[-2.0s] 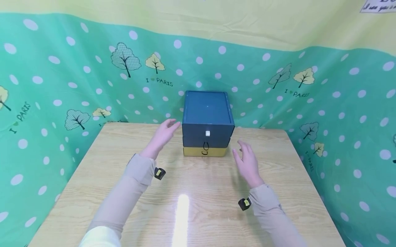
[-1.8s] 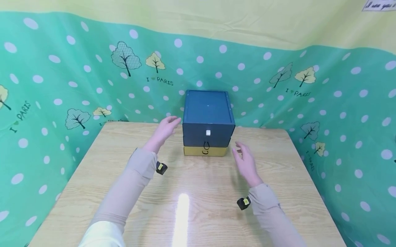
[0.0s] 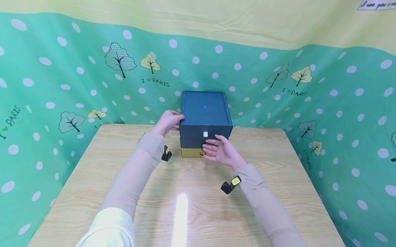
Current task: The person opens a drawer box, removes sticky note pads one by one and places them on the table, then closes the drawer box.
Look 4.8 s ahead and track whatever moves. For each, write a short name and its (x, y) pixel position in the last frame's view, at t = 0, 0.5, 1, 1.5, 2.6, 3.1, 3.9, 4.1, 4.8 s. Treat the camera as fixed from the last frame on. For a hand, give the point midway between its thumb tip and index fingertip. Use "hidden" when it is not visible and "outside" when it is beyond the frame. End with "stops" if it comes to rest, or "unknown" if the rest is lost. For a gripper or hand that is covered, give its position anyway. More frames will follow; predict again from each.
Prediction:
right hand: (208, 139) (206, 136) (203, 135) (201, 135) (201, 135) (202, 136) (202, 140) stops

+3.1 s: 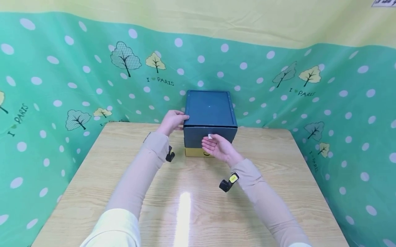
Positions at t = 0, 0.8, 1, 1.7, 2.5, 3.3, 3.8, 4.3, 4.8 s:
right hand: (206, 136) (206, 140) (206, 139) (206, 141) (206, 142) (206, 143) (206, 144) (205, 146) (206, 148)

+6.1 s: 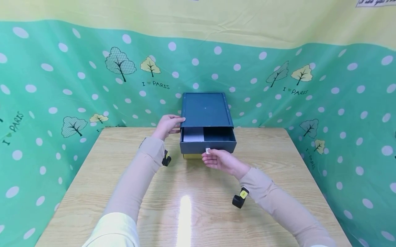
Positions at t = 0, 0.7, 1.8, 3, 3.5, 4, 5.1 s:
right hand: (202, 154) (203, 156) (202, 159) (202, 163) (203, 166) (203, 167) (203, 172)

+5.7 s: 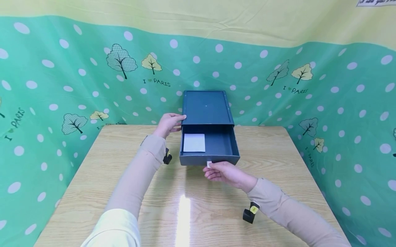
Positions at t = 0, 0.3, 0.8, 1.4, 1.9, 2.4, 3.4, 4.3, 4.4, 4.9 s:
right hand: (204, 170) (203, 170) (204, 173) (204, 176) (204, 178) (205, 180) (205, 187) (205, 184) (205, 182) (206, 160)

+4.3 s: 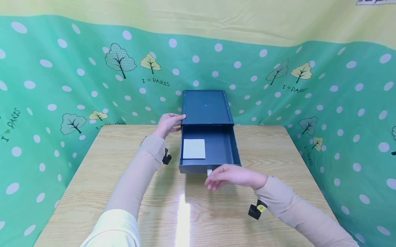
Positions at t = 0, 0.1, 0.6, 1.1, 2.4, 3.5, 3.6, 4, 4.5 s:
right hand: (205, 184) (205, 181) (206, 159) (202, 136) (197, 142) stops

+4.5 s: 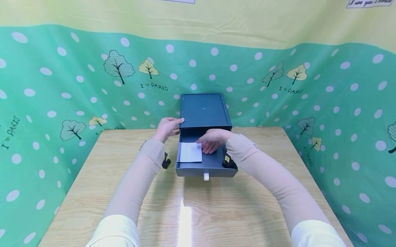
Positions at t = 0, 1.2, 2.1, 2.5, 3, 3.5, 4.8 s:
pale square sticky note pad: (191, 152) (190, 151) (191, 151) (192, 152) (194, 153) (193, 151) (200, 136)
right hand: (196, 146) (198, 147) (197, 148) (198, 149) (199, 149) (197, 145) (207, 132)

